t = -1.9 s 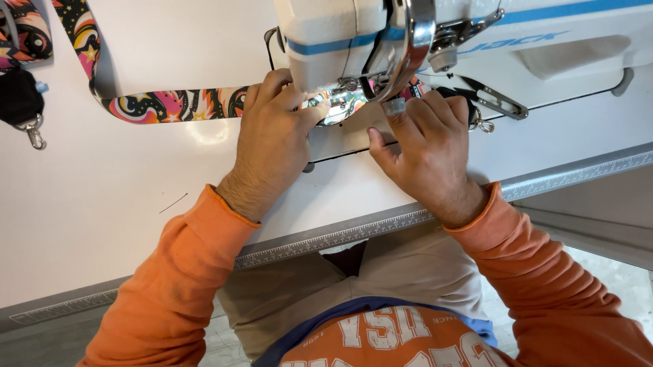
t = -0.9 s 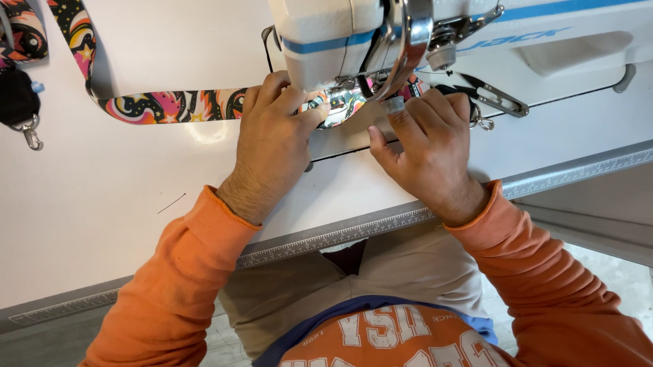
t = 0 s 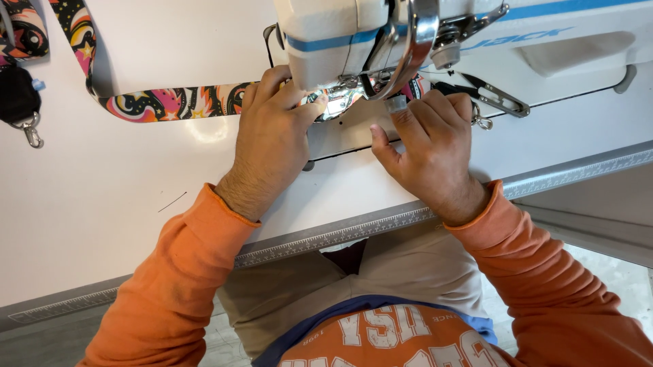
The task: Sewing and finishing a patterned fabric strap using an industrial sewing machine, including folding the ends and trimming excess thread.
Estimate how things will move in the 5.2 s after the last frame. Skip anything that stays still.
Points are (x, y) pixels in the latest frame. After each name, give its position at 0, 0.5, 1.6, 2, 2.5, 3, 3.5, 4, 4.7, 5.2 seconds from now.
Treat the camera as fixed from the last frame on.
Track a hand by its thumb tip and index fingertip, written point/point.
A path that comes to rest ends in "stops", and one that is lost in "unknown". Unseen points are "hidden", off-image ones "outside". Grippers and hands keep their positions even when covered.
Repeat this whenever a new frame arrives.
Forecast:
colorful patterned strap with clasps: (209, 101) (208, 99) (208, 101) (207, 101) (200, 99) (197, 96) stops
left hand: (298, 112)/(322, 101) (298, 107)/(320, 97) (299, 113)/(323, 103) (299, 109)/(324, 96) (309, 109)/(322, 95) (301, 115)/(320, 114) (300, 113)/(321, 113) (298, 116)/(320, 117) stops
right hand: (373, 121)/(396, 123) (373, 121)/(397, 121) (375, 119)/(392, 112) (375, 119)/(390, 108) (379, 120)/(386, 93) (379, 119)/(389, 95) (377, 120)/(385, 82) (380, 120)/(388, 88) (381, 119)/(387, 85) (378, 121)/(387, 95)

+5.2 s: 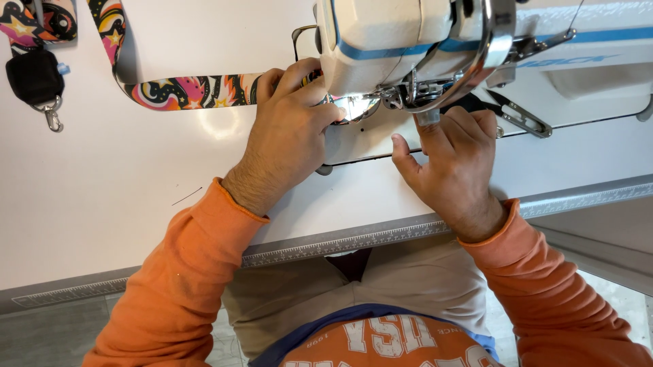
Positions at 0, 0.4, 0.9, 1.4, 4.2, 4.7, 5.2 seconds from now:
colorful patterned strap with clasps: (225, 90) (224, 90) (224, 90) (224, 92) (239, 118) (234, 168) (244, 156)
left hand: (315, 115)/(336, 119) (317, 116)/(334, 122) (314, 118)/(334, 124) (316, 117)/(335, 124) (338, 160)/(339, 161) (302, 251)/(332, 233) (329, 186)/(331, 201)

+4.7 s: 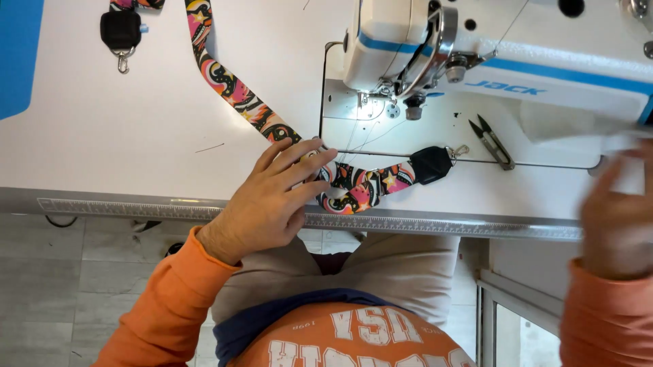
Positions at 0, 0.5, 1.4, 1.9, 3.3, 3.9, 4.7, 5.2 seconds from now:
colorful patterned strap with clasps: (263, 117) (268, 122) (251, 115) (249, 111) (267, 113) (268, 108) (274, 110) (274, 111)
black thread snips: (492, 143) (500, 142) (374, 177) (372, 177) (353, 172) (361, 183) (366, 160) (362, 160)
left hand: (297, 202)/(326, 189) (330, 165)/(328, 177) (324, 159)/(331, 160) (329, 149)/(325, 146) (352, 151)/(346, 147) (351, 141)/(338, 145) (351, 146)/(348, 146) (353, 147)/(349, 147)
right hand: (624, 156)/(631, 149) (498, 150)/(499, 141) (374, 182)/(369, 172) (374, 183)/(371, 173) (348, 183)/(368, 171) (355, 192)/(375, 181) (355, 162)/(378, 154) (354, 160)/(375, 157)

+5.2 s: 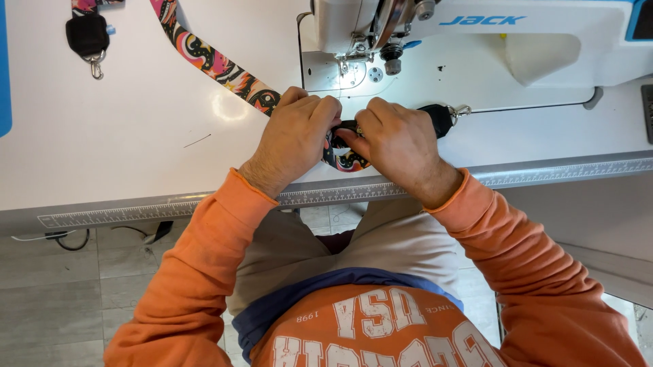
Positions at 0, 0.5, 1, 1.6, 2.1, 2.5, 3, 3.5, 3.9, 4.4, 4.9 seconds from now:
colorful patterned strap with clasps: (253, 91) (254, 94) (241, 84) (240, 133) (245, 149) (250, 153) stops
black thread snips: (351, 128) (363, 131) (375, 124) (363, 161) (361, 164) (368, 143) (352, 138) (365, 132) (358, 141) stops
left hand: (339, 116)/(335, 117) (336, 111)/(332, 114) (326, 144)/(316, 124) (318, 150)/(321, 162) (324, 155)/(326, 169) (322, 158)/(326, 173) (319, 156)/(328, 172) (321, 158)/(328, 172) stops
right hand: (342, 130)/(363, 123) (353, 136)/(372, 124) (362, 131)/(379, 121) (352, 164)/(368, 160) (345, 163)/(362, 157) (353, 143)/(373, 142) (341, 143)/(352, 143) (352, 135)/(364, 137) (346, 145)/(355, 144) stops

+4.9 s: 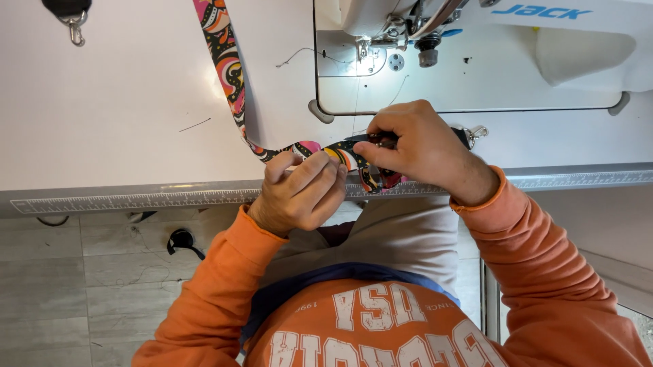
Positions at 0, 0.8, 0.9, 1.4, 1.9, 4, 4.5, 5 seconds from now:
colorful patterned strap with clasps: (258, 151) (266, 155) (265, 156) (270, 157) (261, 157) (366, 68) (330, 137) (392, 360)
black thread snips: (374, 138) (450, 78) (437, 106) (402, 147) (479, 77) (496, 81) stops
left hand: (339, 161)/(341, 177) (344, 162)/(339, 183) (341, 169)/(345, 185) (346, 176)/(348, 190) (336, 160)/(338, 179) unknown
right hand: (361, 145)/(371, 141) (442, 88)/(454, 66) (424, 110)/(429, 99) (372, 164)/(370, 143) (470, 89)/(480, 64) (616, 206)/(614, 196) outside (523, 347)/(512, 337)

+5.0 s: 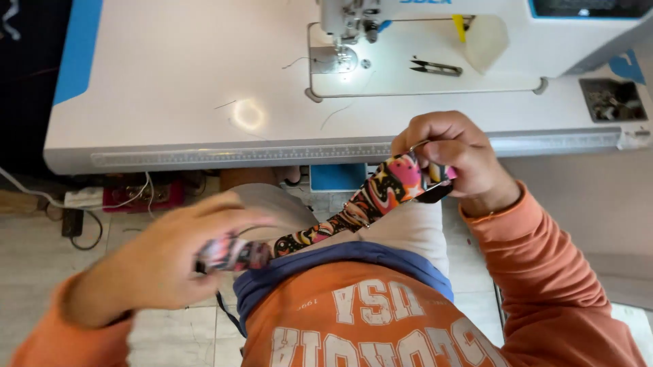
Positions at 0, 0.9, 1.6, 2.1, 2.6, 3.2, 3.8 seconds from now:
colorful patterned strap with clasps: (352, 214) (348, 181) (371, 222) (375, 232) (357, 184) (359, 206) (364, 188)
left hand: (218, 272)/(261, 215) (318, 211)/(322, 182) (364, 232)/(369, 220) (358, 228)/(357, 230) (290, 203)/(275, 183) (308, 204)/(299, 191) (300, 202)/(293, 179)
right hand: (425, 154)/(427, 164) (405, 152)/(397, 164) (375, 236)/(367, 204) (376, 225)/(363, 227) (436, 162)/(433, 162) (412, 212)/(386, 176) (427, 172)/(418, 173)

